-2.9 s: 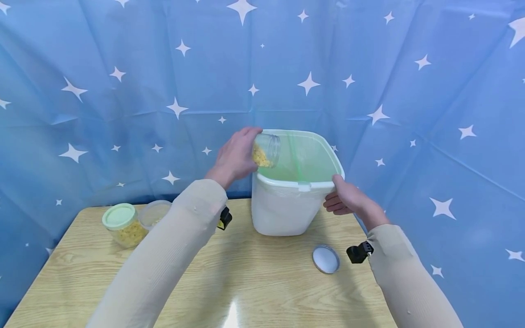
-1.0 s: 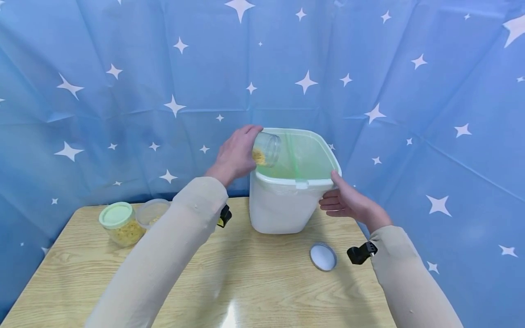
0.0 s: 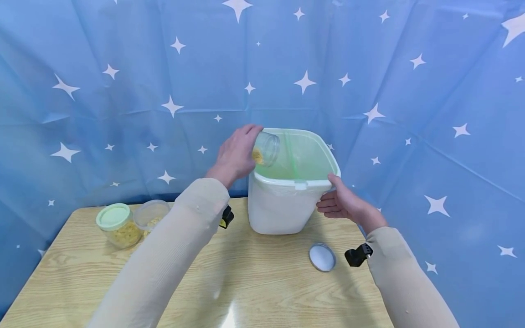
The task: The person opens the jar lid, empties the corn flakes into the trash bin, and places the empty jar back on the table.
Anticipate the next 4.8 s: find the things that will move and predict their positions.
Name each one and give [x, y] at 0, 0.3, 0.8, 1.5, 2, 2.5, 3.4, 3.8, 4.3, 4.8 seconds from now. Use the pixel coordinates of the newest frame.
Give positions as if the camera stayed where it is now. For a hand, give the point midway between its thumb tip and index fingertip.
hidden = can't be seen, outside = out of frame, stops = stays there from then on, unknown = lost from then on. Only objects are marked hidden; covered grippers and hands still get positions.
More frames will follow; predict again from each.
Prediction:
small clear jar: [265, 149] [265, 149] [264, 145] [267, 149] [266, 149] [257, 147] [223, 164] [212, 197] [211, 216] [213, 225]
left hand: [262, 142] [262, 141] [260, 139] [264, 142] [262, 142] [256, 145] [228, 166] [219, 195] [216, 219] [217, 227]

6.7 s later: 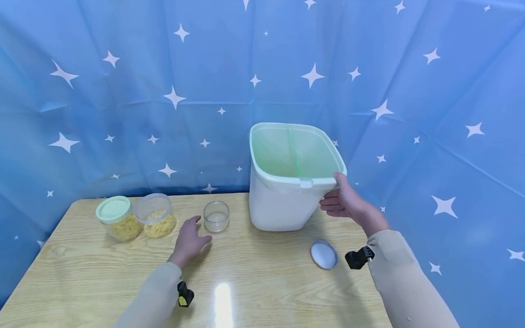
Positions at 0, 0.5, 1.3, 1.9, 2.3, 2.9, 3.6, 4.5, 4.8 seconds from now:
larger clear jar of corn flakes: [156, 217] [156, 217] [159, 216] [168, 214] [171, 212] [170, 211] [173, 218] [176, 234] [181, 239]
translucent round lid: [153, 208] [153, 208] [157, 208] [165, 206] [168, 205] [167, 205] [172, 210] [181, 222] [188, 228]
left hand: [210, 226] [185, 238] [158, 233] [170, 225] [173, 221] [173, 220] [175, 226] [179, 237] [185, 242]

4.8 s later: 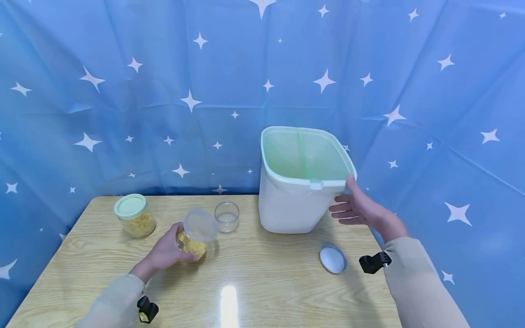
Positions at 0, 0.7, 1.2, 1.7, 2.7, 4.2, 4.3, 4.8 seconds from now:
larger clear jar of corn flakes: [196, 236] [209, 242] [220, 245] [232, 248] stops
translucent round lid: [201, 226] [216, 233] [229, 237] [243, 240] [245, 241] [247, 245] stops
left hand: [197, 240] [209, 245] [220, 248] [232, 251] stops
right hand: [346, 190] [300, 239] [261, 247] [247, 242] [248, 243] [254, 236] [252, 239] [250, 243]

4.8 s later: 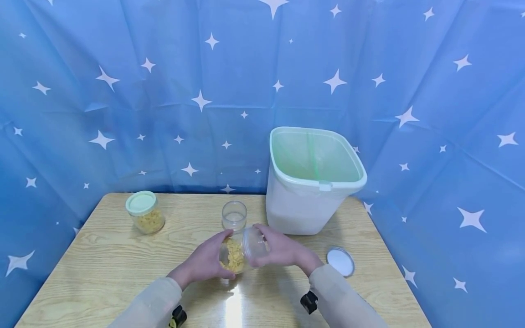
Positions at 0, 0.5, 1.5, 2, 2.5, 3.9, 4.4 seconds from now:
right hand: [258, 242] [257, 242] [256, 244] [267, 234] [262, 233] [255, 244] [257, 237]

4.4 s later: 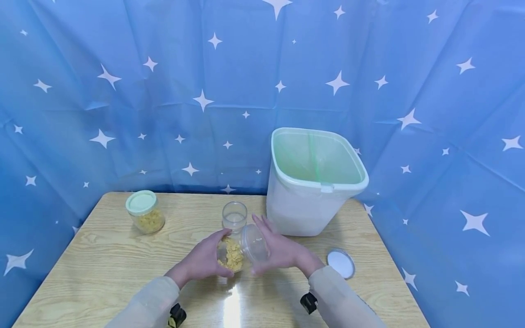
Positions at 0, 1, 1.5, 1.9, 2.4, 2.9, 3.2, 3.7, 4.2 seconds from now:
translucent round lid: [253, 245] [253, 247] [255, 247] [260, 244] [275, 247] [293, 256] [296, 260] [302, 266] [304, 266]
right hand: [258, 239] [254, 246] [257, 246] [262, 244] [279, 246] [297, 254] [302, 257] [313, 265] [317, 269]

